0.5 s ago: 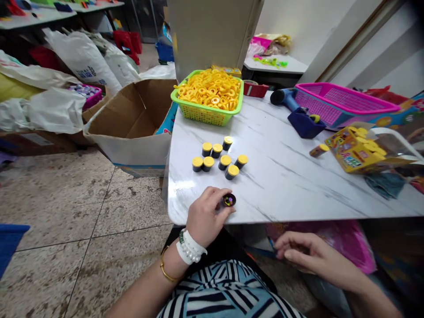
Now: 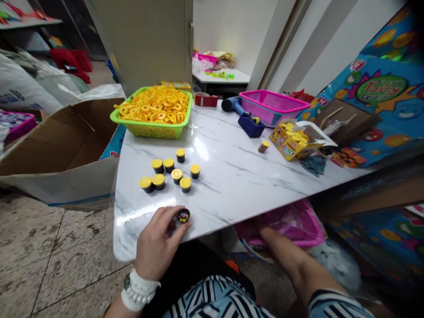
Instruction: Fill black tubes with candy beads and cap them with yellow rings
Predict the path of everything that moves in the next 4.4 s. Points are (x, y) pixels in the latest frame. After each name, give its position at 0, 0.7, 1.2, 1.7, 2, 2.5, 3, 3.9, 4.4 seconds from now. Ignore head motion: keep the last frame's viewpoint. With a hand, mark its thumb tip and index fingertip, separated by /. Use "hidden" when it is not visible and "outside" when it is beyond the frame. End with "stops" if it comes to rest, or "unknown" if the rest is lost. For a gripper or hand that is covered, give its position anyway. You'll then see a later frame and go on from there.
black tube with candy beads: (182, 217) (180, 215) (177, 210) (188, 215) (188, 213) (196, 212) (195, 213) (196, 209) (202, 208)
yellow ring cap with flip lid: hidden hidden hidden hidden hidden (193, 103) (223, 188) (210, 208) (173, 222)
left hand: (188, 221)/(185, 208) (190, 221)/(185, 208) (194, 218)/(186, 205) (178, 228)/(182, 220) (174, 229)/(178, 220) (178, 228)/(179, 217) (182, 228)/(180, 213) (182, 230)/(176, 219) (182, 228)/(178, 220)

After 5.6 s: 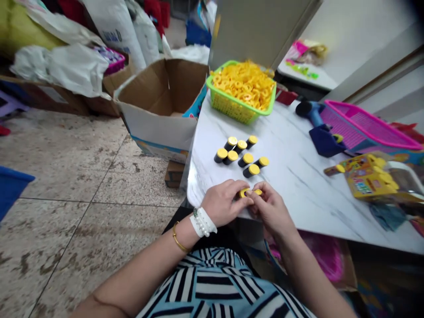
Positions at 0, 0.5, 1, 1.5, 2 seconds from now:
left hand: (252, 196)/(249, 188) (251, 201)/(247, 193) (249, 204)/(243, 197) (246, 200)/(243, 194) (240, 196)/(240, 192)
right hand: (249, 189)/(256, 192) (247, 193)/(252, 193) (257, 193)/(253, 193) (242, 191)/(248, 192) (245, 193)/(243, 187)

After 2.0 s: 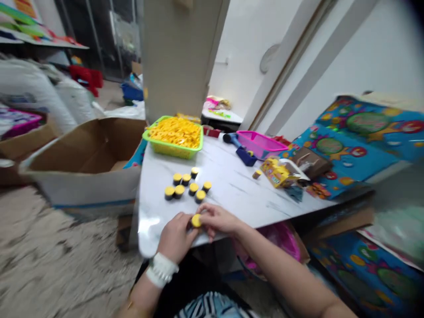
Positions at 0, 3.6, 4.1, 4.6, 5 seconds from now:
brown tube with yellow cap: (256, 175) (267, 171) (270, 174) (264, 171) (264, 171)
right hand: (199, 221)/(200, 215) (263, 172)/(268, 170) (270, 171)/(271, 171) (267, 178)/(275, 174) (264, 219)/(265, 207)

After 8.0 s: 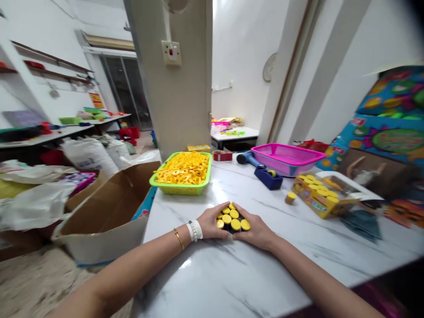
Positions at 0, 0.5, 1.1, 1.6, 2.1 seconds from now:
black tube with yellow cap: (221, 224) (268, 224) (258, 213) stops
black tube with yellow cap: (227, 221) (273, 222) (261, 222) stops
black tube with yellow cap: (220, 216) (265, 215) hidden hidden hidden
black tube with yellow cap: (226, 211) (271, 213) stops
black tube with yellow cap: (233, 207) (280, 213) stops
black tube with yellow cap: (234, 215) (283, 221) (270, 218) stops
black tube with yellow cap: (235, 227) (280, 233) (277, 226) stops
black tube with yellow cap: (245, 226) (292, 236) (288, 231) stops
green basket of yellow rings: (183, 172) (183, 172) (183, 172) (184, 172) (201, 179)
left hand: (232, 240)/(230, 202) (278, 244)/(275, 200) (263, 227)/(249, 192) (195, 191)/(193, 188) (213, 206)/(201, 194)
right hand: (235, 237)/(233, 203) (278, 237)/(285, 206) (289, 227)/(295, 204) (290, 220)/(297, 204) (301, 215)/(309, 203)

